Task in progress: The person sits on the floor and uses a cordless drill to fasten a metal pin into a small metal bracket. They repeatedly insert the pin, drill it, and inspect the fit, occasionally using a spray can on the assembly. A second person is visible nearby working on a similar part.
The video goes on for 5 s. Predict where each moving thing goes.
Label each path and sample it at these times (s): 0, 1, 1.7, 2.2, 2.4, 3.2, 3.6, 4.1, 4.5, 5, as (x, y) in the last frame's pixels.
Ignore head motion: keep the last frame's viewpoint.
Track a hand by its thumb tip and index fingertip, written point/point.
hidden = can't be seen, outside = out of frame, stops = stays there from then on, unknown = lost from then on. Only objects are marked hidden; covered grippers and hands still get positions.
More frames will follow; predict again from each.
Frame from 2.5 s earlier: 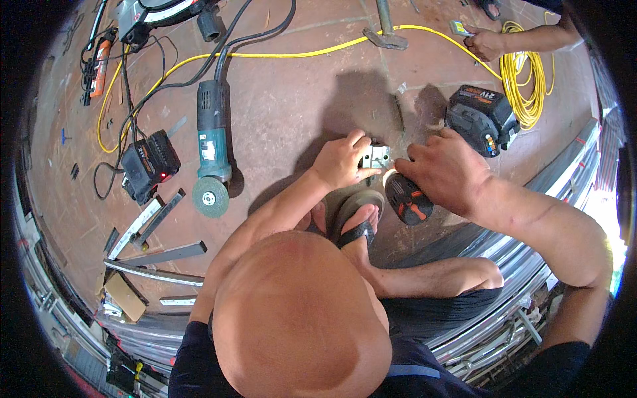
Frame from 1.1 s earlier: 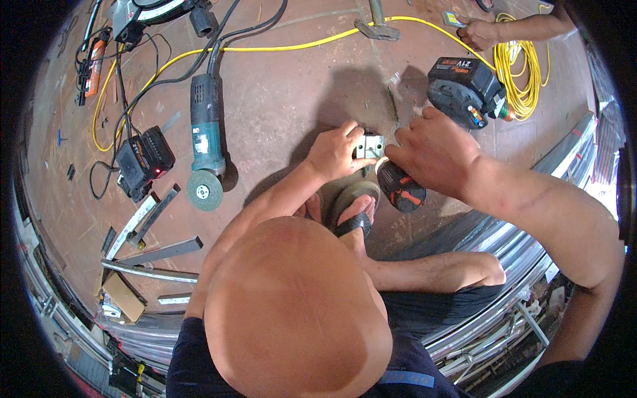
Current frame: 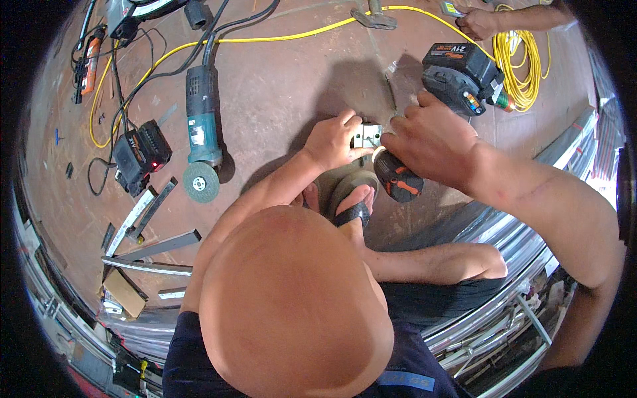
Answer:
black and orange cordless drill: (430, 127) (425, 123) (423, 119) (439, 139) (427, 130) (443, 163) (476, 165) (467, 160) (467, 169) (467, 169)
small metal bracket with pin: (366, 136) (372, 139) (376, 143) (372, 143) (371, 145) (382, 144) (402, 148) (427, 147) (465, 167) (477, 206)
left hand: (372, 153)/(357, 127) (370, 151)/(357, 124) (368, 148)/(355, 123) (366, 148)/(357, 122) (369, 148)/(357, 125) (369, 149)/(357, 121) (366, 148)/(358, 121) (363, 148)/(356, 122) (355, 151)/(352, 116) (327, 115)/(324, 112)
right hand: (402, 150)/(409, 149) (403, 148)/(410, 148) (403, 147)/(406, 145) (413, 155)/(415, 155) (405, 150)/(410, 151) (422, 167)/(411, 154) (469, 180)/(485, 141) (465, 162)/(485, 140) (406, 183)/(417, 158) (344, 156)/(363, 153)

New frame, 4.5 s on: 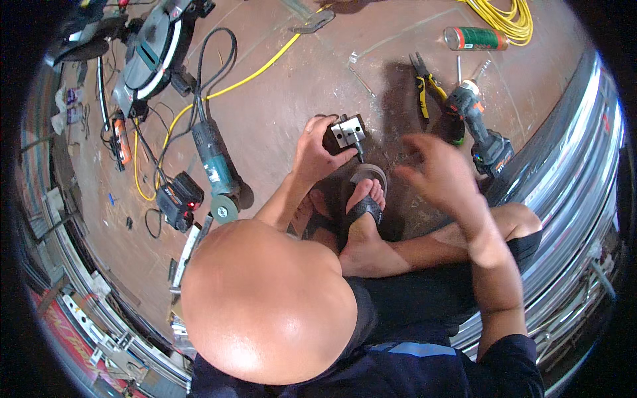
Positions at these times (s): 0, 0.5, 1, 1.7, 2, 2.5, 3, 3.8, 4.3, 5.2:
small metal bracket with pin: (348, 132) (357, 145) (506, 28) stops
left hand: (353, 150)/(337, 118) (318, 126)/(319, 124) (241, 135)/(236, 117) (331, 343)/(360, 283) (322, 315)/(344, 244) (318, 325)/(349, 262) (323, 327)/(350, 258) (325, 326)/(351, 255) (329, 325)/(355, 256) (325, 323)/(356, 260)
right hand: (405, 167)/(411, 138) (346, 158)/(368, 149) (369, 189)/(382, 169) (373, 192)/(378, 170) (363, 194)/(369, 172) (364, 201)/(368, 178) (364, 198)/(367, 176) (363, 199)/(368, 185) (363, 202)/(363, 179) (359, 201)/(360, 177)

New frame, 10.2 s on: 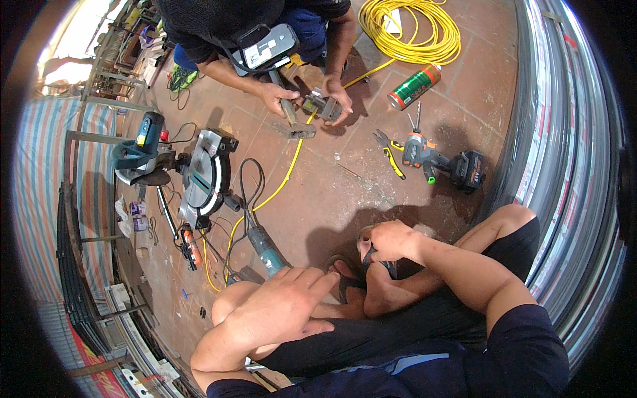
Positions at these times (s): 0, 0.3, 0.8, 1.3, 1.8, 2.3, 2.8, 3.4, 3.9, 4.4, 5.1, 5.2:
green and orange spray can: (414, 87) (414, 87) (414, 87) (414, 87) (414, 87) (414, 87) (414, 87) (414, 87) (410, 86) (393, 73) (423, 198) (427, 196)
left hand: (330, 328)/(333, 276) (330, 328)/(334, 276) (329, 327)/(333, 275) (330, 326)/(334, 275) (330, 327)/(334, 275) (328, 328)/(333, 277) (329, 328)/(334, 276) (323, 324)/(319, 248) (305, 319)/(317, 255) (306, 308)/(319, 244) (319, 314)/(323, 255) (328, 311)/(324, 251)
right hand: (371, 260)/(368, 243) (373, 260)/(368, 244) (372, 260)/(369, 243) (373, 257)/(369, 244) (372, 259)/(368, 244) (373, 259)/(369, 246) (371, 261)/(368, 243) (369, 231)/(369, 211) (411, 76)/(443, 84) (389, 81)/(396, 78) (380, 194)/(387, 160) (385, 190)/(392, 157)

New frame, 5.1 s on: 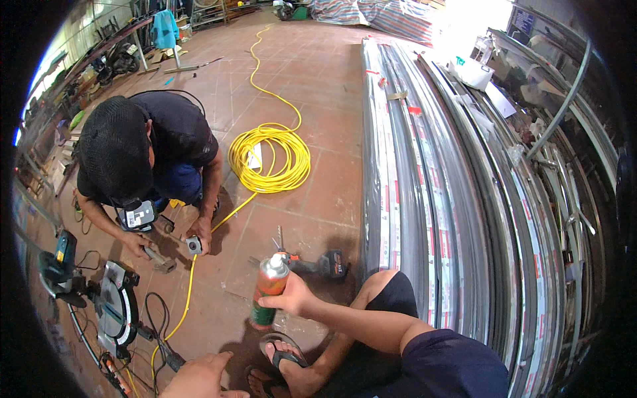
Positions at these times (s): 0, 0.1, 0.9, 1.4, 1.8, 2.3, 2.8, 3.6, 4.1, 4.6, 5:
green and orange spray can: (269, 292) (269, 289) (264, 285) (259, 289) (258, 291) (255, 292) stops
left hand: outside/(230, 355) (251, 395)/(229, 353) (270, 374)/(259, 344) (268, 376)/(256, 345) stops
right hand: (260, 304)/(258, 278) (262, 300)/(262, 275) (276, 291)/(274, 269) (277, 294)/(272, 275) (277, 295)/(273, 276) (276, 296)/(273, 278) (277, 298)/(272, 278) stops

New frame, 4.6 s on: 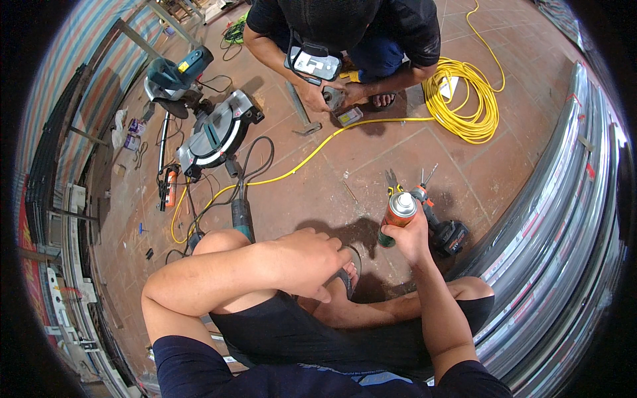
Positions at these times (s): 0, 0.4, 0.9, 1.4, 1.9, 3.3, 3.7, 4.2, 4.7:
small metal bracket with pin: (332, 97) (332, 97) (332, 97) (332, 97) (322, 105) (320, 123) (328, 151) (344, 171) (344, 221)
green and orange spray can: (396, 219) (396, 219) (397, 219) (395, 224) (395, 228) (384, 226) (386, 222) (381, 231) (372, 235)
left hand: (320, 296)/(344, 261) (320, 296)/(345, 261) (320, 296)/(344, 260) (300, 185)/(305, 146) (327, 101)/(321, 94) (318, 149)/(312, 115) (304, 174)/(316, 139) (333, 193)/(332, 169) (347, 226)/(331, 229)
right hand: (385, 227)/(399, 206) (385, 228)/(398, 207) (385, 229)/(398, 209) (385, 233)/(397, 212) (380, 237)/(396, 214) (371, 235)/(388, 212) (372, 229)/(389, 206) (365, 240)/(386, 201) (362, 243)/(373, 204)

